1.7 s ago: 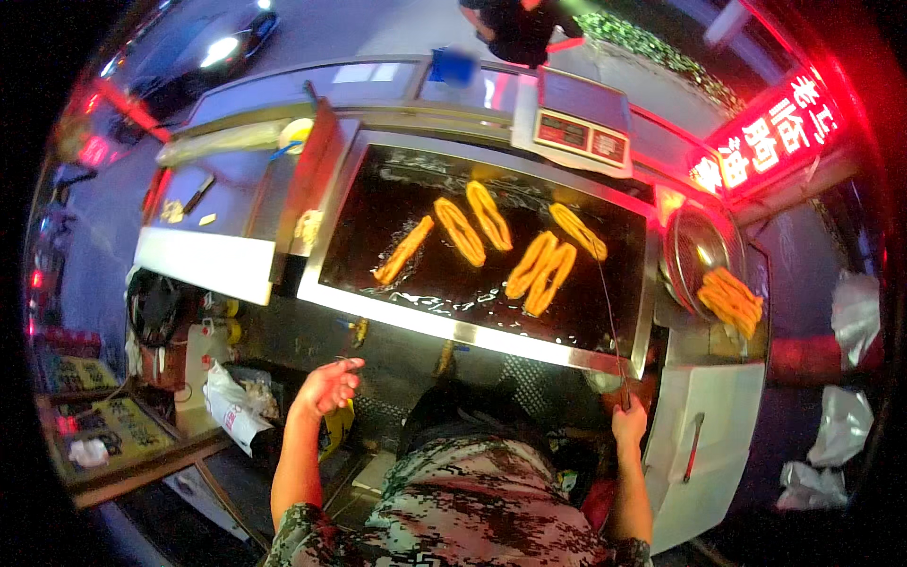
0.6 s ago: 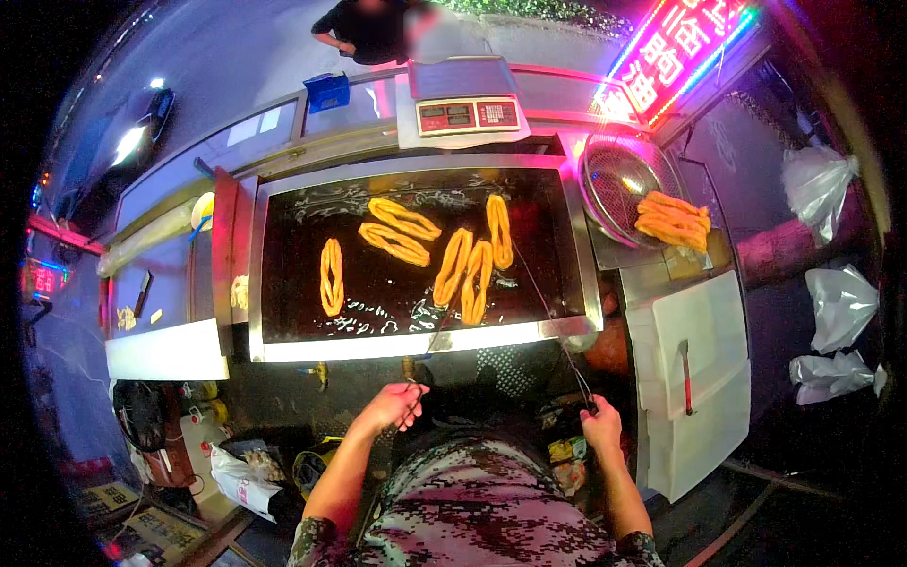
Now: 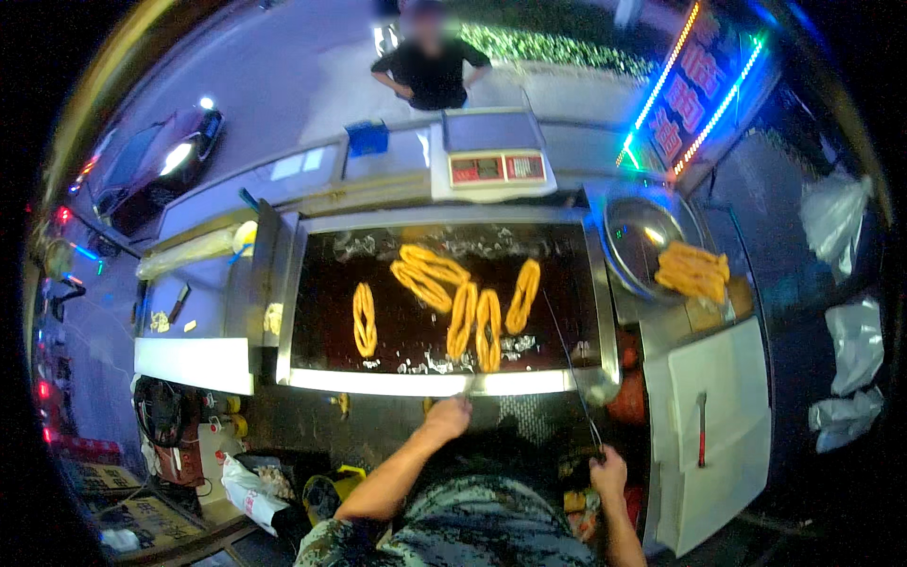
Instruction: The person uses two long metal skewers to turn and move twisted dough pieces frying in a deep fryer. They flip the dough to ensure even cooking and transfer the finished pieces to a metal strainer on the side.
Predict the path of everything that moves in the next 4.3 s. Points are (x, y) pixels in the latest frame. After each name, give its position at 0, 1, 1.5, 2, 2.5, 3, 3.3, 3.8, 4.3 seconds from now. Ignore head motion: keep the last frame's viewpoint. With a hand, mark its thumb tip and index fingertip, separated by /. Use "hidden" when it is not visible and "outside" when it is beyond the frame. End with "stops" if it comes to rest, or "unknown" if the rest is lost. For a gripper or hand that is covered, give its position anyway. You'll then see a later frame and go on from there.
long metal skewer: (472, 354) (453, 385) (413, 384) (417, 365) (426, 333) (407, 346) (406, 345) (413, 332) (385, 366)
long metal skewer with dark handle: (572, 371) (570, 390) (535, 396) (539, 396) (533, 379) (542, 374) (522, 356) (510, 342) (505, 366)
twisted fried dough stick: (421, 286) (421, 286) (421, 286) (421, 286) (421, 286) (406, 282) (402, 284) (431, 284) (431, 284)
twisted fried dough stick: (435, 264) (435, 264) (435, 264) (435, 264) (435, 264) (425, 270) (428, 272) (441, 274) (442, 291)
twisted fried dough stick: (462, 319) (462, 319) (462, 319) (458, 320) (469, 324) (490, 325) stops
twisted fried dough stick: (489, 330) (489, 328) (477, 316) (489, 306) stops
twisted fried dough stick: (523, 296) (525, 313) stops
left hand: (471, 403)/(466, 406) (428, 429)/(437, 435) (398, 434)/(395, 434) (397, 421)/(409, 424) (422, 377)/(431, 387) (414, 381)/(422, 391) (413, 375)/(419, 384) (408, 377)/(422, 378) (388, 401)/(397, 406)
right hand: (594, 460)/(604, 448) (590, 462)/(600, 447) (567, 451)/(575, 435) (569, 452)/(576, 437) (572, 442)/(579, 425) (571, 437)/(581, 420) (561, 429)/(571, 411) (553, 419)/(561, 403) (539, 423)/(547, 406)

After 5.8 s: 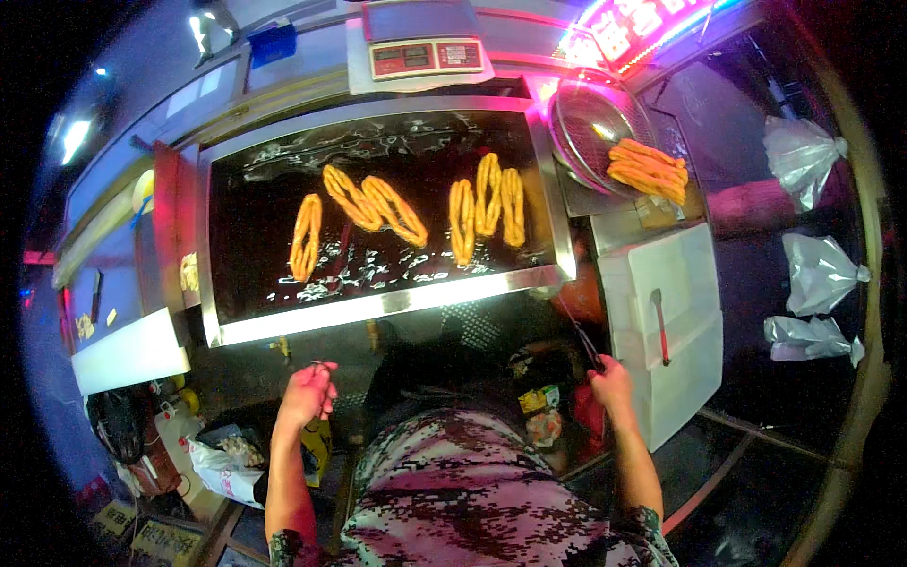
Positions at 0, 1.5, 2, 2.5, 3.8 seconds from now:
long metal skewer: hidden (416, 257) (403, 267) (391, 277) (331, 269)
long metal skewer with dark handle: (570, 315) (526, 279) (526, 306) (519, 309) (489, 308)
twisted fried dough stick: (462, 221) (427, 203) (421, 202) (419, 205) (417, 217)
twisted fried dough stick: (488, 194) (453, 166) (448, 170) (449, 184) (445, 199)
twisted fried dough stick: (513, 207) (491, 179) (482, 168) stops
left hand: (325, 369)/(334, 369) (416, 291)/(413, 298) (412, 295)/(418, 295) (389, 344)/(387, 346) (341, 331)/(339, 336)
right hand: (590, 370)/(599, 354) (557, 355)/(563, 342) (541, 346)/(546, 330) (538, 354)/(544, 336) (513, 349)/(518, 332)

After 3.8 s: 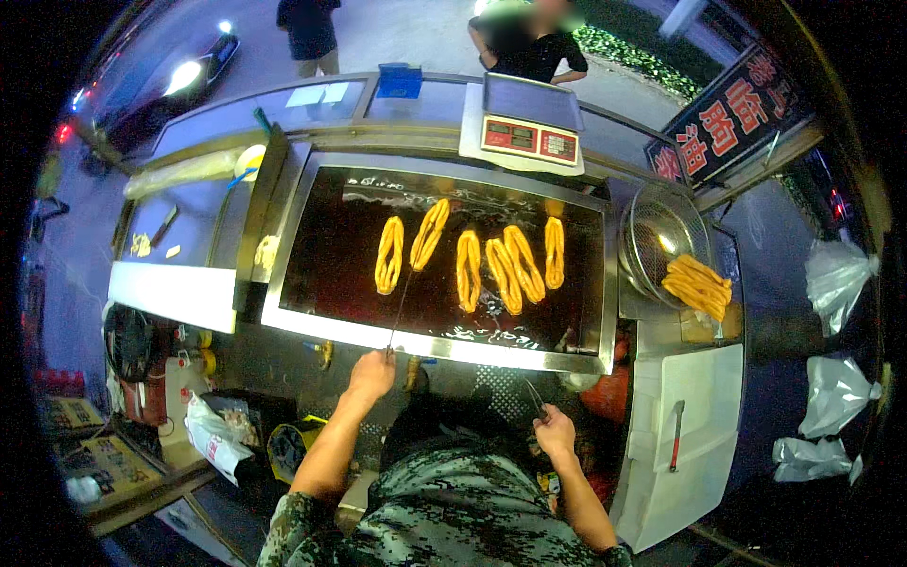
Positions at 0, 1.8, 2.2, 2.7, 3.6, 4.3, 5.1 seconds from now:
long metal skewer: (402, 301) (440, 338) (489, 316) (452, 338) (416, 338) (420, 322) (424, 304)
long metal skewer with dark handle: (527, 380) (562, 359) (568, 357) (557, 361) (538, 381) (531, 378) (515, 338)
twisted fried dough stick: (429, 234) (423, 260) stops
twisted fried dough stick: (469, 271) (469, 271) (469, 271) (469, 271) (469, 271) (469, 271) (451, 246)
twisted fried dough stick: (503, 276) (503, 276) (503, 276) (503, 276) (503, 276) (471, 275) (479, 254)
twisted fried dough stick: (524, 264) (524, 264) (524, 264) (524, 264) (505, 279) (517, 288) (517, 288)
twisted fried dough stick: (554, 252) (534, 260) (535, 263) (533, 275) (543, 265) stops
left hand: (393, 355)/(388, 360) (422, 374)/(429, 377) (476, 355)/(474, 355) (447, 374)/(442, 382) (403, 392)/(401, 395) (398, 365)/(395, 369) (408, 358)/(405, 361)
right hand: (537, 421)/(546, 407) (571, 441)/(582, 430) (570, 437)/(582, 426) (569, 432)/(577, 423) (552, 430)/(559, 417) (544, 421)/(551, 411) (538, 407)/(549, 393)

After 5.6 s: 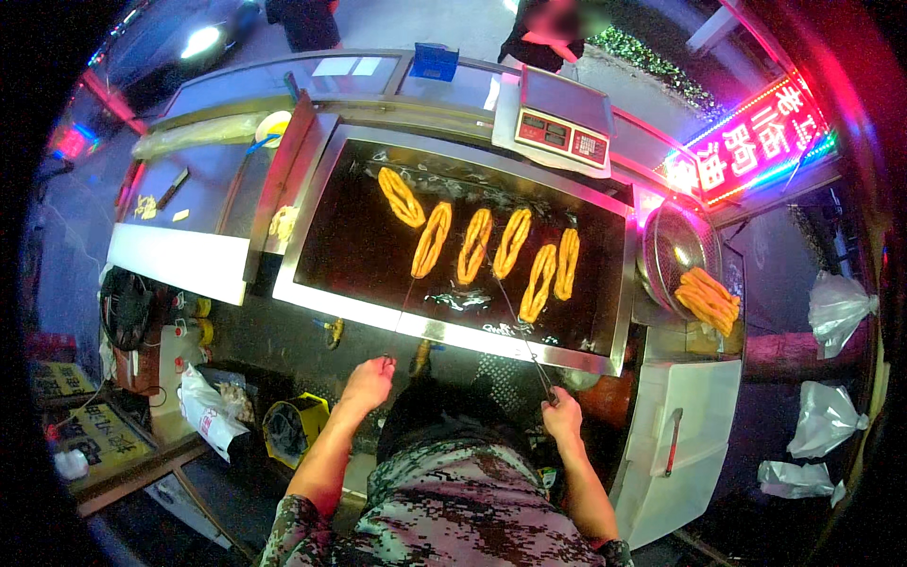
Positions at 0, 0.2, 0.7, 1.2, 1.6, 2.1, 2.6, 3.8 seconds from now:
long metal skewer: (402, 312) (395, 317) (383, 282) (372, 247) (372, 247) hidden hidden (491, 342)
long metal skewer with dark handle: (522, 332) (522, 330) (501, 342) (501, 338) (502, 332) (535, 341) (585, 369) (582, 376)
twisted fried dough stick: (401, 197) (401, 197) (401, 197) (392, 195) (394, 197) (398, 210) (410, 239) (410, 239)
twisted fried dough stick: (431, 240) (426, 240) (439, 236) (459, 230) stops
twisted fried dough stick: (475, 245) (475, 245) (475, 245) (479, 246) (486, 244) (494, 242) (505, 238) (505, 238)
twisted fried dough stick: (567, 264) (567, 264) (567, 264) (567, 264) (567, 264) (567, 264) (567, 264) (586, 283)
left hand: (393, 365)/(396, 366) (383, 370)/(380, 371) (376, 347)/(384, 352) (377, 293)/(379, 304) (377, 290)/(384, 295) (344, 321)/(354, 327) (421, 363)/(427, 365) (465, 383)/(458, 380)
right hand: (545, 403)/(555, 389) (545, 404)/(555, 389) (526, 400)/(535, 385) (528, 405)/(539, 388) (526, 396)/(535, 381) (549, 408)/(559, 393) (584, 440)/(594, 431) (583, 439)/(592, 431)

